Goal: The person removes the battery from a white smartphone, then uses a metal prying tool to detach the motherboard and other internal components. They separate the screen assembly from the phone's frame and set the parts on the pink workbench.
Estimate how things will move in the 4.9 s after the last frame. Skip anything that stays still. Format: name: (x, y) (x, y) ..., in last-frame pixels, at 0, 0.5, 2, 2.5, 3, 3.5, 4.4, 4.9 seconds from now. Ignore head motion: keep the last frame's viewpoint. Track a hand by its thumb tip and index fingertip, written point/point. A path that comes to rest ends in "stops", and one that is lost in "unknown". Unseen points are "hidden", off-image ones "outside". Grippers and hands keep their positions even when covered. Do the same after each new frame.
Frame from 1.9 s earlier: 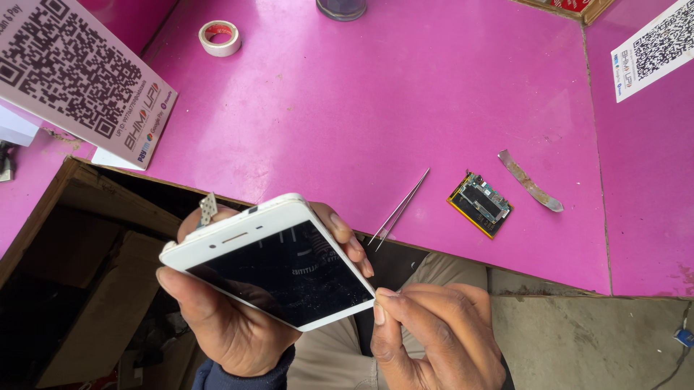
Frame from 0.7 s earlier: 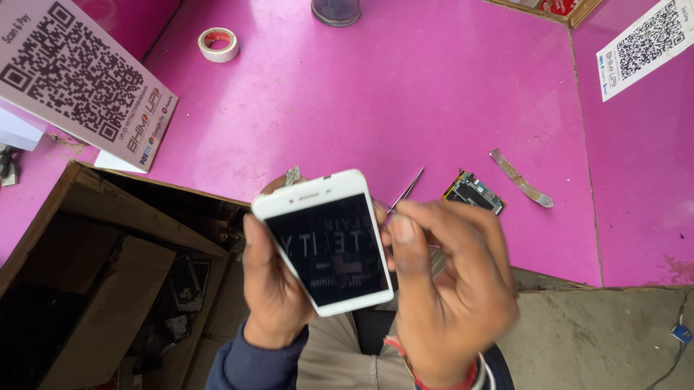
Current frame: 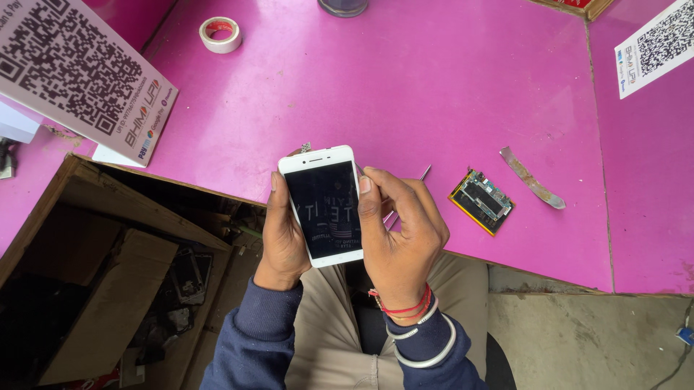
white smartphone: (323, 208) (324, 208) (308, 206) (307, 204) (305, 204) (307, 205) (302, 185) (292, 186)
small scalpel blade: (360, 169) hidden (345, 159) (340, 155) hidden hidden hidden (355, 233)
left hand: (274, 175)/(313, 152) (276, 179)/(312, 153) (251, 173)/(304, 154) (255, 174)/(295, 154) (253, 177)/(289, 153) (253, 173)/(297, 158) (237, 164)/(310, 137) (233, 163)/(303, 142)
right hand: (367, 186)/(372, 169) (362, 189)/(370, 167) (354, 176)/(359, 157) (344, 171)/(349, 154) (344, 181)/(345, 162) (342, 188)/(345, 169) (356, 219)/(360, 203) (363, 247)/(366, 232)

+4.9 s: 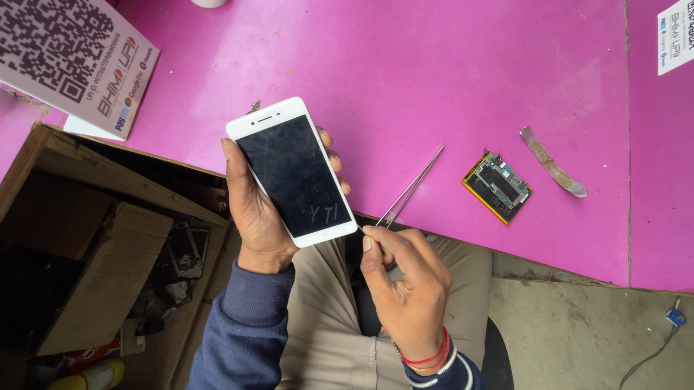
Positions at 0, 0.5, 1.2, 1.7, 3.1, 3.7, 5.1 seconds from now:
white smartphone: (292, 173) (270, 165) (360, 322) (359, 295) (328, 232) stops
small scalpel blade: (361, 229) (366, 265) (378, 353) hidden hidden hidden hidden
left hand: (224, 146)/(306, 123) (192, 154)/(254, 105) (309, 268)/(394, 281) (339, 249)/(398, 286) (306, 184)/(360, 207) (309, 187)/(359, 210) (303, 195)/(357, 206)
right hand: (369, 244)/(373, 228) (368, 254)/(362, 240) (391, 346)/(403, 329) (418, 261)/(425, 247) (360, 188)/(358, 177) (354, 189)/(352, 176) (399, 204)/(398, 194)

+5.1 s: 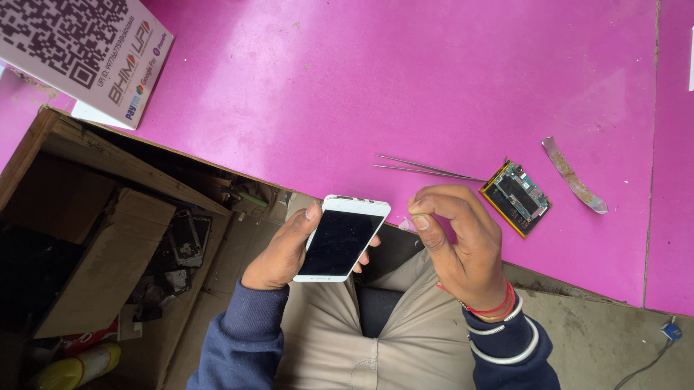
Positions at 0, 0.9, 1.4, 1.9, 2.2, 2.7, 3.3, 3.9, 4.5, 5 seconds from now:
white smartphone: (338, 241) (369, 255) (395, 276) (434, 295) (440, 298) (436, 296) (343, 238) (370, 255) (386, 282) (392, 317)
small scalpel blade: hidden (386, 171) (386, 171) (386, 171) (386, 171) (386, 171) (380, 167) (443, 164) (449, 274) hidden
left hand: (312, 203)/(366, 214) (329, 271)/(387, 240) (387, 303)/(408, 248) (421, 330)/(437, 263) (427, 335)/(439, 265) (421, 334)/(438, 268) (313, 275)/(354, 214) (332, 281)/(382, 231) (356, 312)/(400, 252) (388, 361)/(413, 279)
right hand: (411, 216)/(411, 206) (413, 187)/(417, 155) (437, 300)/(516, 305) (497, 355)/(554, 320) (468, 342)/(521, 326) (507, 365)/(519, 328) (381, 219)/(394, 179) (447, 185)/(456, 170) (470, 287)/(474, 271) (453, 358)/(466, 338)

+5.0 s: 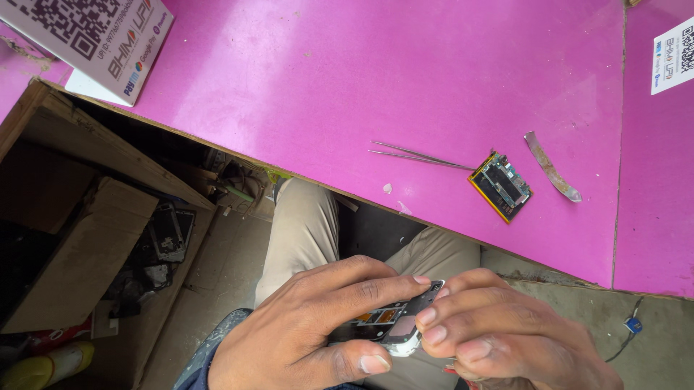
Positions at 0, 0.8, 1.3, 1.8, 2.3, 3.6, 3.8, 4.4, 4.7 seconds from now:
white smartphone: (396, 321) (401, 334) (401, 354) (401, 346) (407, 371) (398, 380) (398, 381) (388, 348) (394, 342)
left hand: (396, 365)/(414, 282) (399, 369)/(417, 297) (385, 377)/(420, 318) (399, 364)/(422, 318) (383, 372)/(419, 356) (378, 378)/(395, 380) (377, 379)/(396, 381) (372, 361)/(406, 341) (372, 353)/(412, 330)
right hand: (454, 360)/(470, 340) (455, 389)/(456, 372) (474, 383)/(464, 373) (447, 372)/(449, 341) (469, 376)/(466, 382) (467, 373)/(469, 388) (467, 381)/(468, 389) (454, 375)/(451, 363) (465, 368)/(460, 352)

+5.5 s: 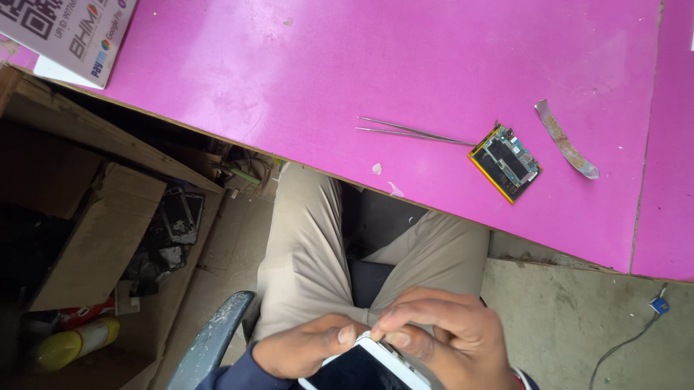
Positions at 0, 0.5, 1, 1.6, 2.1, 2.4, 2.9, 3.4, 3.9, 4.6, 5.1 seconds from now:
white smartphone: (363, 368) (378, 380) outside outside outside outside outside outside stops
left hand: (353, 333)/(384, 359) (361, 368)/(357, 339) outside/(349, 342) (348, 381)/(349, 352) outside/(346, 357) outside/(351, 369) outside/(355, 373) outside/(353, 376) outside/(354, 381) outside/(356, 379) outside/(357, 381)
right hand: (398, 339)/(387, 325) (385, 350)/(379, 328) (377, 356)/(366, 347) (380, 361)/(368, 347) (372, 370)/(359, 355) (378, 381)/(370, 363) (372, 373)/(372, 354) (383, 388)/(377, 381) outside/(382, 389) (387, 385)/(380, 376) (391, 384)/(383, 371)

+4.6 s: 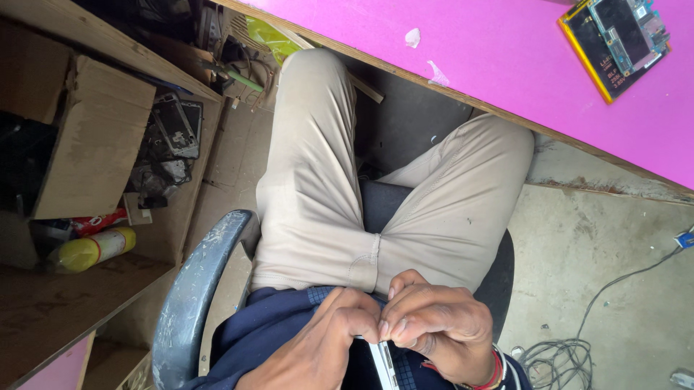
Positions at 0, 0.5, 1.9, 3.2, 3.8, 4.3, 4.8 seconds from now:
white smartphone: (377, 366) (378, 370) (391, 370) (389, 360) (380, 346) (377, 336) (376, 325)
left hand: (369, 359)/(371, 336) (366, 351)/(372, 337) (375, 344)/(367, 340) (418, 375)/(361, 335) (399, 356)/(359, 308) (411, 345)/(365, 304) (415, 344)/(358, 305)
right hand: (409, 346)/(401, 336) (413, 345)/(405, 332) (409, 364)/(417, 349) outside/(430, 376) (401, 355)/(407, 343) (400, 350)/(404, 344) (402, 343)/(401, 334)

